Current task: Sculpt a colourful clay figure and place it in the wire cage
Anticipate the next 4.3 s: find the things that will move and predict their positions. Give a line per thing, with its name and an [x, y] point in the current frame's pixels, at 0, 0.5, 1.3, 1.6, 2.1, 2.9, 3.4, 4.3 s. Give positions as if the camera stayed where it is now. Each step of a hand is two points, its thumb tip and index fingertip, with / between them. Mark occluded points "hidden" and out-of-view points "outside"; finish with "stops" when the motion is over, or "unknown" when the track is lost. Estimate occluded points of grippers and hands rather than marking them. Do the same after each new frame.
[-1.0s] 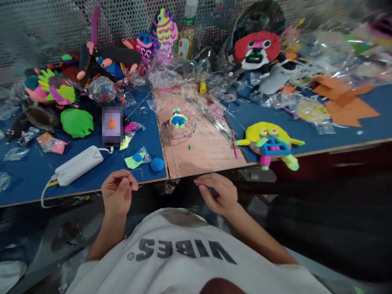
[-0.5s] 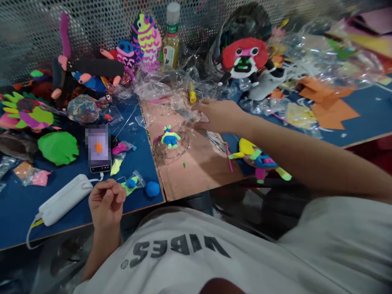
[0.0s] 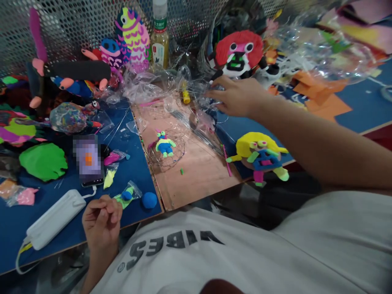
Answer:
red-haired flat clay figure: [238, 54] [242, 45] [245, 36] [245, 20] [246, 27] stops
white handheld controller: [268, 75] [268, 75] [268, 75] [268, 75] [261, 80] [280, 73] stops
clear bag with pale yellow clay: [291, 98] [291, 98] [291, 98] [291, 98] [291, 98] [274, 110] [289, 116] hidden
right hand: [216, 103]/[207, 94] [212, 82]/[213, 75] [260, 41]/[261, 34] [253, 30]/[260, 20] [256, 74]/[268, 64] [245, 105]/[245, 94] [276, 94]/[272, 98] [246, 105]/[241, 104]

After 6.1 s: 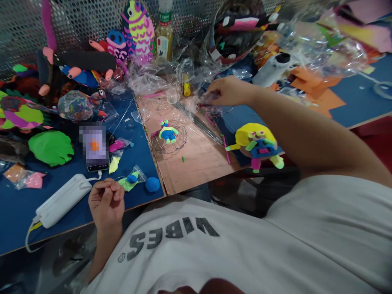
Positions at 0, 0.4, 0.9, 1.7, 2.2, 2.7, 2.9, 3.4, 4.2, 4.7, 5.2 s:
crumpled clear wrapper with pink traces: [207, 100] [211, 108] hidden hidden hidden hidden hidden hidden hidden hidden hidden
small clear plastic bag: [242, 72] [242, 72] [231, 93] [232, 83] stops
short bent wire piece: hidden hidden hidden hidden hidden [151, 187] [176, 225] [195, 272] [192, 275] [185, 257] [187, 257]
thin kinked silver wire: hidden hidden hidden [222, 111] [243, 94] [223, 158] [188, 206] [201, 270] [196, 268] [194, 255] [189, 252]
left hand: [112, 189]/[109, 187] [113, 190]/[110, 187] [114, 188]/[110, 185] [113, 188]/[110, 185] [114, 189]/[108, 187] [145, 194]/[145, 192] [158, 220]/[170, 211] [193, 283]/[197, 279] [193, 285]/[191, 279] [183, 264]/[174, 262] [190, 263]/[184, 260]
right hand: [209, 103]/[204, 100] [217, 100]/[213, 84] [227, 104]/[222, 96] [231, 108]/[230, 110] [255, 93]/[248, 94] [231, 165]/[247, 170] [194, 208]/[208, 222] [207, 266]/[226, 273] [203, 270]/[203, 268] [201, 261]/[204, 260] [190, 251]/[187, 248]

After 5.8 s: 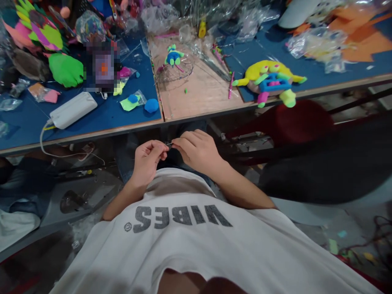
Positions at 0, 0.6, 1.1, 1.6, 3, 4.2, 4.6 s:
short bent wire piece: [167, 146] [162, 148] [161, 151] [165, 151] [164, 160] [156, 160] [154, 152]
thin kinked silver wire: [171, 145] [167, 146] [171, 139] [170, 146] [170, 153] [229, 54] hidden
left hand: [167, 144]/[165, 152] [160, 144]/[157, 154] [152, 146]/[146, 155] [160, 144]/[160, 147] [168, 150]/[166, 153] [157, 148]/[155, 149] [150, 148]/[150, 146]
right hand: [174, 143]/[175, 145] [171, 147]/[172, 150] [172, 141]/[178, 146] [171, 146]/[176, 152] [173, 153]/[175, 156] [230, 60]/[236, 53] [219, 64]/[221, 62]

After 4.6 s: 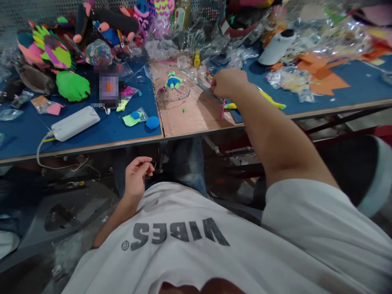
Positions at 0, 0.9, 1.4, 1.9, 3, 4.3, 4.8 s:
short bent wire piece: [154, 167] [156, 158] [156, 158] [162, 159] [165, 168] [168, 171] [166, 166]
long straight silver wire: [208, 86] [176, 163] [175, 167] [178, 171] [169, 167] [170, 179] [168, 173]
left hand: [151, 162]/[151, 161] [157, 157]/[154, 152] [158, 158]/[153, 156] [162, 162]/[162, 163] [164, 168]/[164, 171] [167, 172]/[171, 169] [167, 168]/[167, 164]
right hand: [214, 89]/[215, 87] [199, 177]/[198, 179] [196, 177]/[194, 180] [198, 180]/[197, 181] [170, 173]/[171, 164] [172, 169]/[169, 171] [169, 164]/[167, 167]

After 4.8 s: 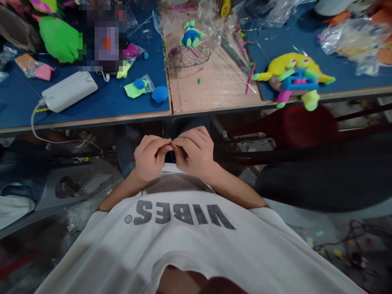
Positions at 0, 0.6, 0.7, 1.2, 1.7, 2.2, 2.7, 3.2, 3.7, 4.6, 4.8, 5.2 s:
short bent wire piece: [171, 145] [168, 142] [168, 142] [165, 139] [168, 143] [170, 142] [168, 135] [166, 130] [167, 134] [169, 138] [164, 129] [165, 127]
long straight silver wire: [173, 154] [170, 147] [170, 148] [168, 153] [169, 154] [171, 153] [170, 141] [175, 145] [169, 141] [172, 138] [173, 142] [169, 137]
left hand: [172, 148]/[172, 143] [169, 142]/[168, 145] [169, 141]/[168, 145] [168, 138]/[165, 144] [171, 137]/[168, 144] [170, 141]/[171, 144] [166, 134]/[167, 140] [166, 133]/[165, 136] [167, 136]/[166, 141] [166, 135]/[166, 142] [161, 131]/[160, 134] [162, 128]/[158, 132]
right hand: [175, 144]/[172, 147] [173, 141]/[170, 145] [171, 141]/[169, 143] [172, 139]/[165, 141] [171, 145]/[169, 146] [175, 143]/[170, 144] [172, 135]/[170, 135] [172, 128]/[171, 128] [172, 139]/[165, 139] [169, 137]/[173, 139] [168, 129]/[171, 127] [170, 138]/[169, 138]

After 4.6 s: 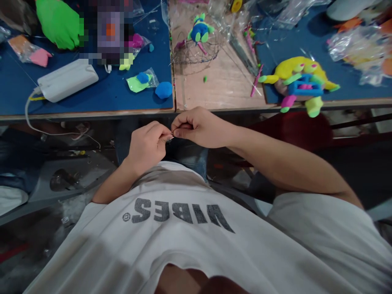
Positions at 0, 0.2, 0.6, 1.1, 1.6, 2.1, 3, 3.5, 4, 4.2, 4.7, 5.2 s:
short bent wire piece: [170, 136] [167, 126] [167, 125] [170, 123] [170, 125] [172, 132] [172, 159] [167, 164] [167, 161] [170, 160] [168, 160] [164, 158]
long straight silver wire: [173, 136] [175, 141] [171, 135] [174, 133] [175, 134] [177, 140] [177, 136] [165, 138] [151, 135] [154, 126] [159, 126] [162, 124]
left hand: [167, 133]/[168, 140] [163, 128]/[162, 131] [165, 126]/[160, 130] [176, 133]/[171, 133] [174, 134]/[172, 137] [178, 143]/[171, 148] [176, 167]/[172, 171] [172, 173]/[168, 177] [171, 167]/[172, 165] [172, 166]/[173, 166] [170, 166]/[170, 168] [167, 161]/[167, 162]
right hand: [171, 135]/[174, 138] [171, 127]/[174, 125] [172, 136]/[170, 136] [173, 134]/[173, 137] [176, 137]/[175, 140] [175, 143]/[175, 142] [173, 149]/[175, 155] [165, 159]/[167, 161] [161, 154]/[163, 156] [163, 151]/[165, 154] [164, 151]/[165, 153] [163, 155]/[165, 153]

